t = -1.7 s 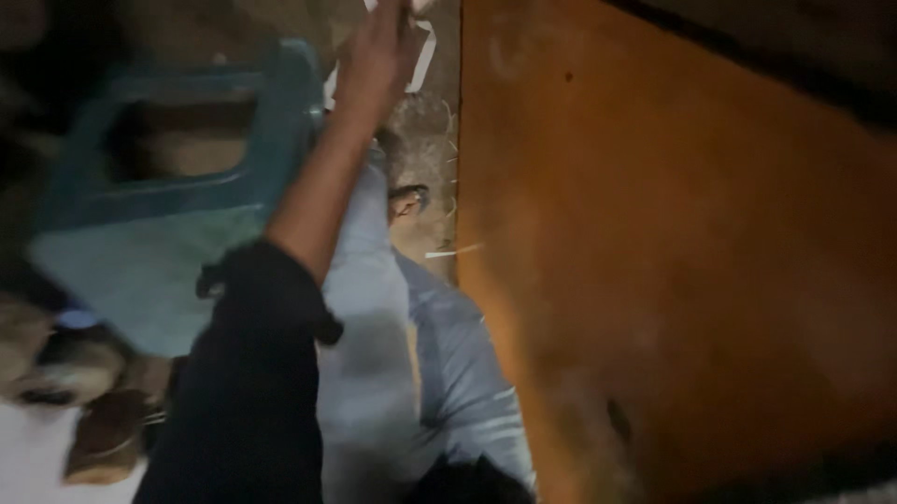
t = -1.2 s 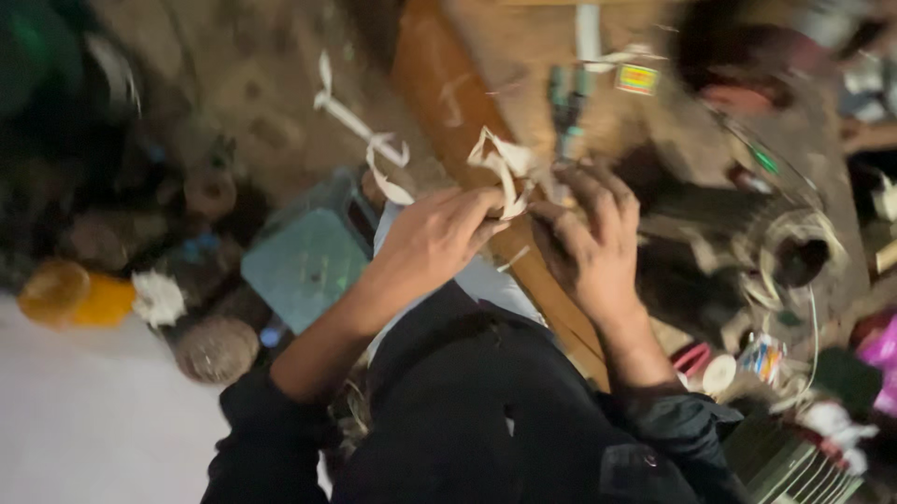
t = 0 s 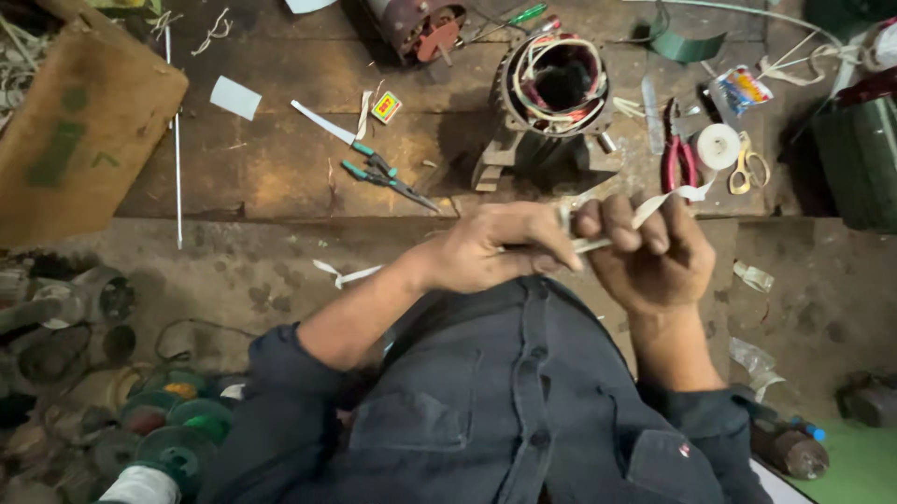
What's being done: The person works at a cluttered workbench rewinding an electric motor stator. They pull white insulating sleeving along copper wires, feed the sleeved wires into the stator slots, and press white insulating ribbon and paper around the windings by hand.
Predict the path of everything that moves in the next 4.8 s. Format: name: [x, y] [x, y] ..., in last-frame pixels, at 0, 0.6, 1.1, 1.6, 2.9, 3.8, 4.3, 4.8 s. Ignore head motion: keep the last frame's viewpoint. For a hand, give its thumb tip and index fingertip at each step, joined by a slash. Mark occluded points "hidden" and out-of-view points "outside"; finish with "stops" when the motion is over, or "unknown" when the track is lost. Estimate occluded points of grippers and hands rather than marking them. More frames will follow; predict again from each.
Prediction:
long white cotton ribbon: [357, 274] [457, 234] [502, 249] [569, 239] [401, 261] [531, 268] [461, 218] [405, 239]
short stained ribbon strip: [638, 213] [758, 271] [690, 196] [812, 173] hidden [738, 146] stops
left hand: [553, 270]/[565, 264] [681, 294]/[727, 288] [713, 241]/[680, 222] [728, 156]/[684, 176] [273, 238]/[247, 234] [672, 214]/[637, 218] [419, 138]/[419, 135] [553, 219]/[568, 200]
right hand: [687, 192]/[660, 256] outside outside outside/[870, 219] [820, 137]/[838, 134] [676, 248]/[687, 258] [705, 239]/[709, 249] [584, 237]/[590, 234]

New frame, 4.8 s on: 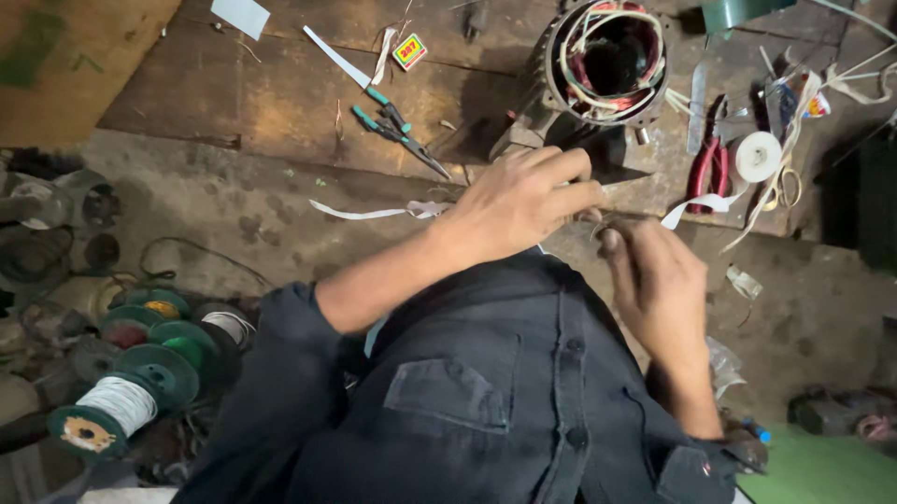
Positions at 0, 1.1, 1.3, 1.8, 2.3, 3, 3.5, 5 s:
long white cotton ribbon: [413, 210] [321, 201] [374, 205] [422, 205] [602, 189] [660, 211] [654, 244] [616, 200]
thin wire lacing needle: hidden [706, 216] [591, 224] [581, 208] [640, 200] [680, 216] [724, 180] [688, 162]
left hand: [576, 217]/[597, 200] [508, 152]/[500, 131] [566, 224]/[569, 205] [575, 208]/[575, 192] [606, 213]/[619, 177] [644, 225]/[635, 216] [628, 224]/[626, 221] [592, 209]/[589, 199]
right hand: [605, 242]/[612, 239] [678, 243]/[690, 232] [612, 241]/[618, 237] [588, 217]/[596, 209] [636, 211]/[648, 167] [664, 228]/[672, 218] [684, 255]/[706, 247] [645, 210]/[645, 183]

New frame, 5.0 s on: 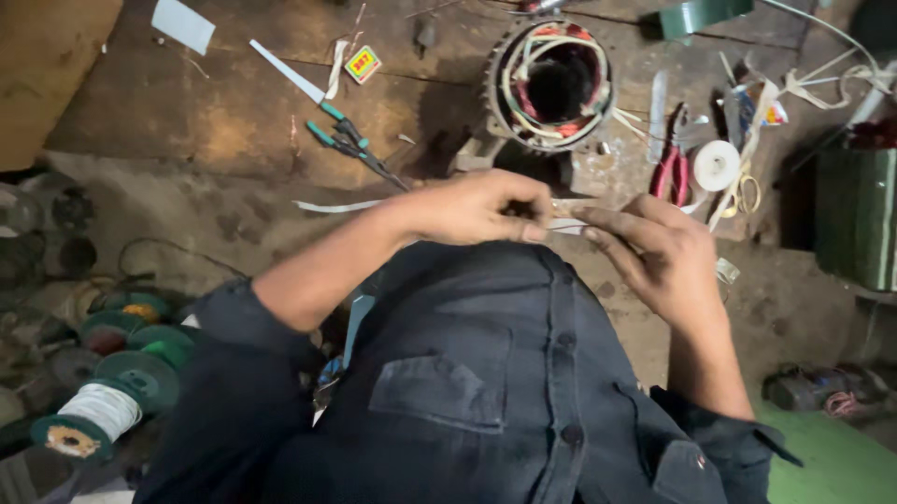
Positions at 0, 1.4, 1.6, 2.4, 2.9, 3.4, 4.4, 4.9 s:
long white cotton ribbon: [563, 224] hidden hidden hidden hidden hidden [552, 203] [536, 205]
thin wire lacing needle: [631, 189] [683, 118] [629, 131] [649, 104] hidden hidden hidden hidden
left hand: [540, 233]/[539, 222] [538, 166]/[531, 142] [538, 175]/[530, 144] [526, 167]/[534, 145] [527, 150]/[538, 133] [545, 179]/[544, 105] [548, 168]/[553, 159] [559, 159]/[559, 147]
right hand: [591, 235]/[590, 209] [615, 159]/[627, 141] [654, 162]/[650, 133] [617, 141]/[600, 116] [607, 116]/[591, 105] [587, 106]/[593, 113] [563, 108]/[563, 107] [568, 102]/[560, 98]

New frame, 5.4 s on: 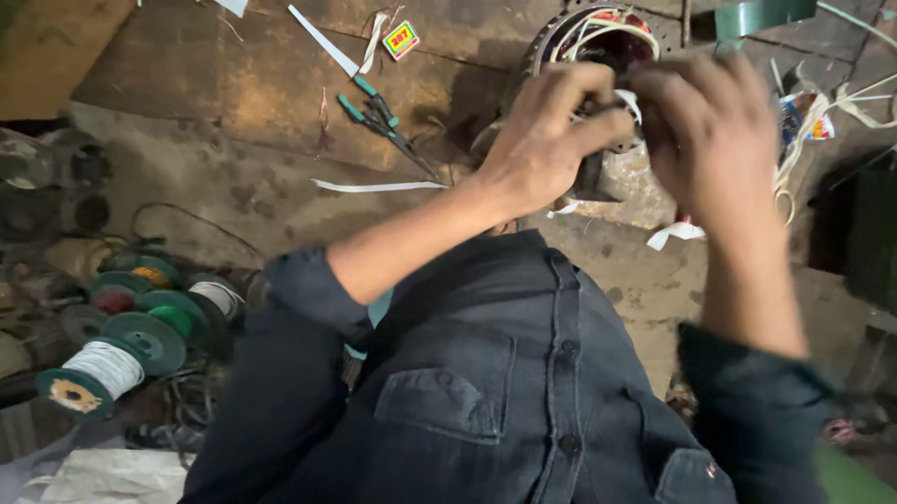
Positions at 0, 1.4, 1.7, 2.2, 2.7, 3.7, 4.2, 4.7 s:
long white cotton ribbon: [628, 104] [429, 210] [614, 126] [605, 164] [539, 167] [403, 145] [812, 214] [393, 169]
left hand: [600, 142]/[612, 133] [318, 197]/[280, 171] [549, 166]/[543, 118] [526, 161]/[534, 141] [533, 188]/[516, 199] [232, 51]/[190, 9] [547, 163]/[519, 120] [241, 206]/[241, 197]
right hand: [649, 121]/[640, 99] [583, 178]/[615, 169] [596, 184]/[623, 159] [691, 156]/[690, 144] [689, 117]/[714, 110] [620, 185]/[623, 189] outside [593, 117]/[589, 131]

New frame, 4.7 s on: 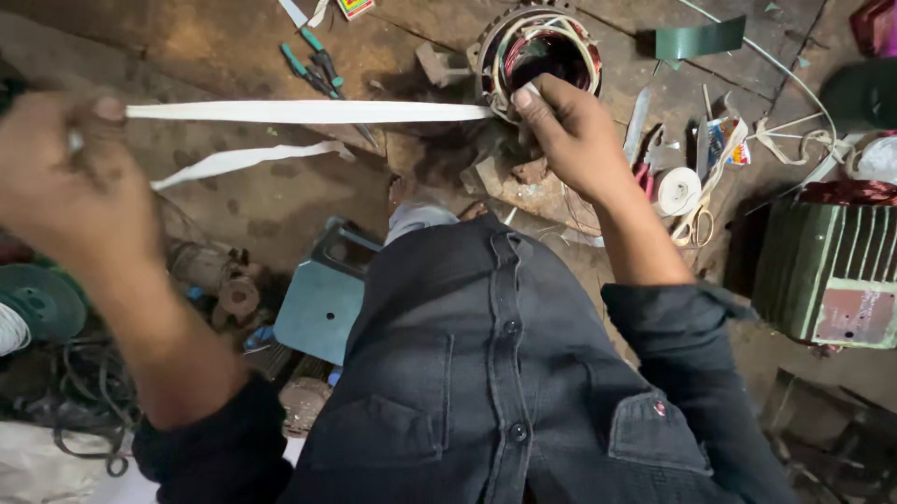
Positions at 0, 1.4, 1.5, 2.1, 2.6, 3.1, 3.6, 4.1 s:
long white cotton ribbon: [308, 111] [499, 134] [489, 145] [496, 175] [505, 138] [516, 159] [506, 137] [508, 129]
metal-handled mallet with red head: hidden hidden hidden hidden hidden hidden [603, 124] [616, 81]
motor stator with copper windings: [537, 77] [537, 77] [537, 77] [537, 77] [544, 67] [538, 96] [539, 86] [538, 86]
left hand: [123, 120]/[127, 111] [522, 92]/[518, 89] [520, 103]/[526, 99] [478, 67]/[505, 35] [503, 133]/[475, 107] [499, 103]/[474, 103] [490, 133]/[501, 109] [488, 124]/[489, 104]
right hand: [522, 94]/[520, 111] [535, 150]/[534, 125] [532, 143]/[525, 129] [560, 215]/[539, 193] [462, 207]/[479, 214] [502, 250]/[514, 242] [583, 151]/[591, 117] [626, 138]/[646, 119]

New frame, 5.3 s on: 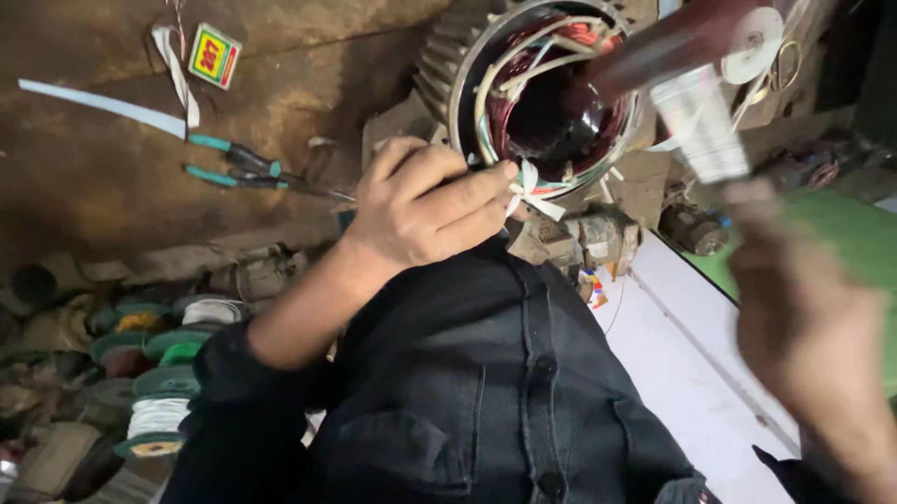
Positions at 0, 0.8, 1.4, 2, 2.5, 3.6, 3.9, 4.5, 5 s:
long white cotton ribbon: [530, 193] [525, 171] [526, 171] [519, 159] [509, 139] [711, 264] [568, 284] [649, 312] [568, 210]
metal-handled mallet with red head: [694, 119] [652, 71] stops
motor stator with copper windings: [540, 101] [552, 104] [552, 120] stops
left hand: [497, 200]/[499, 198] [486, 165]/[489, 164] [474, 151]/[484, 157] [467, 152]/[468, 156] [475, 250]/[442, 240] [203, 298]/[187, 296] [374, 339]/[368, 316] [601, 315]/[603, 261] [582, 255]/[575, 244]
right hand: [733, 253]/[731, 202] outside [591, 176]/[600, 179] [596, 148]/[621, 148] [531, 176]/[552, 164] outside/[865, 269] [781, 281]/[794, 245] [832, 216]/[843, 162] [623, 251]/[639, 237]

